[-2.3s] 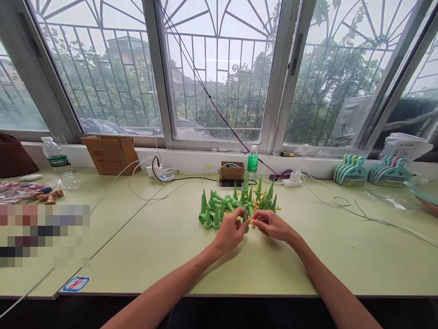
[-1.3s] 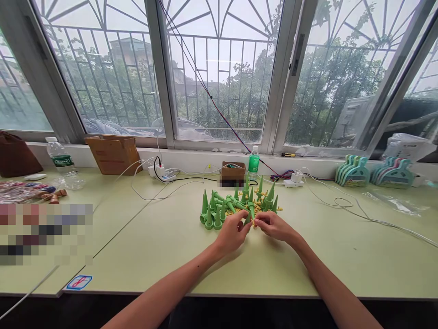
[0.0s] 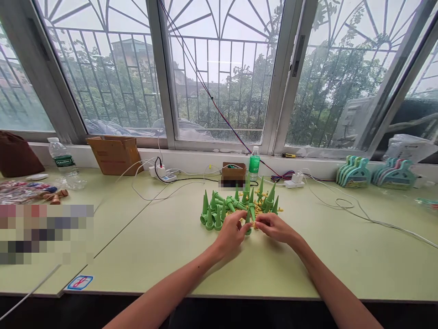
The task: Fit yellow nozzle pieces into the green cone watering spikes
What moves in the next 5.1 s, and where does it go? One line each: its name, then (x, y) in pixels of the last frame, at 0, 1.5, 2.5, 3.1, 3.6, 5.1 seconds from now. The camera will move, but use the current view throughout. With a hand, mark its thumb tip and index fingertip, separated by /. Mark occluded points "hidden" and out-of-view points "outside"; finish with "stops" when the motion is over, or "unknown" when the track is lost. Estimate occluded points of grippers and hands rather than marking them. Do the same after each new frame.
green cone watering spike: (248, 224) (252, 228) (257, 223) (262, 227) (262, 222) (262, 222)
left hand: (251, 223)/(250, 223) (253, 231)/(253, 220) (250, 228)/(257, 227) (256, 235)/(260, 234) (256, 240)/(260, 244) (229, 195)/(233, 191)
right hand: (255, 223)/(259, 231) (252, 226)/(255, 229) (258, 216)/(260, 220) (258, 214)/(263, 223) (260, 212)/(263, 215) (240, 237)/(242, 245)

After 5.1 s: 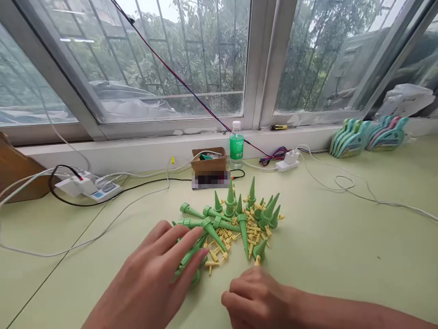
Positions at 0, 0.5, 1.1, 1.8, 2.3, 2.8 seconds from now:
left hand: (201, 251)/(209, 236) (202, 248)/(205, 253) (190, 247)/(192, 265) (178, 267)/(190, 284) (212, 314)/outside (214, 314)/outside
right hand: (234, 302)/(239, 315) (225, 316)/(238, 318) (236, 307)/(240, 324) (236, 297)/(226, 304) unknown

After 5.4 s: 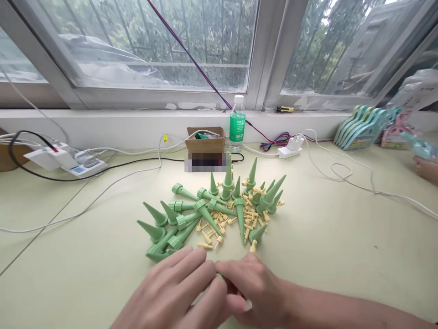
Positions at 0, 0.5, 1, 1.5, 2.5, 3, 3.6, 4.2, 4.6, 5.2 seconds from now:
green cone watering spike: (220, 278) (214, 282) (222, 267) (220, 266) (218, 267) (227, 268) (239, 299) (244, 303) (241, 301) (223, 270)
left hand: (234, 290)/(217, 311) (211, 284)/(221, 288) (226, 272)/(225, 281) (225, 270)/(223, 272) (224, 266)/(214, 284) (236, 282)/(223, 286) (244, 303)/(230, 318) (250, 309)/(234, 322) (247, 305)/(232, 322) (235, 275)/(226, 292)
right hand: (223, 293)/(219, 293) (224, 286)/(209, 280) (236, 265)/(228, 263) (234, 258)/(230, 255) (217, 219)/(210, 217) (218, 215)/(211, 214) (214, 229)/(212, 237) (210, 237)/(205, 240) (209, 233)/(210, 239) (212, 228)/(212, 233)

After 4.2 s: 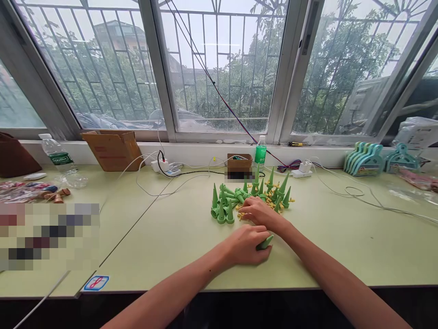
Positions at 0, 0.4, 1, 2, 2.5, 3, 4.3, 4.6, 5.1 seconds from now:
green cone watering spike: (266, 242) (263, 240) (253, 218) (246, 207) stops
yellow nozzle piece: hidden hidden (244, 202) (251, 192) (251, 196) (250, 194) (249, 203) stops
left hand: (269, 248)/(259, 250) (267, 245)/(258, 248) (260, 222)/(255, 229) (245, 200)/(248, 207) (246, 201)/(249, 206) (246, 202)/(249, 207) (249, 207)/(252, 212) stops
right hand: (242, 215)/(239, 216) (241, 214)/(242, 218) (246, 201)/(246, 204) (252, 195)/(252, 192) (252, 197)/(251, 197) (252, 197)/(251, 199) (248, 198)/(254, 204) (248, 199)/(252, 201) (248, 199)/(250, 199)

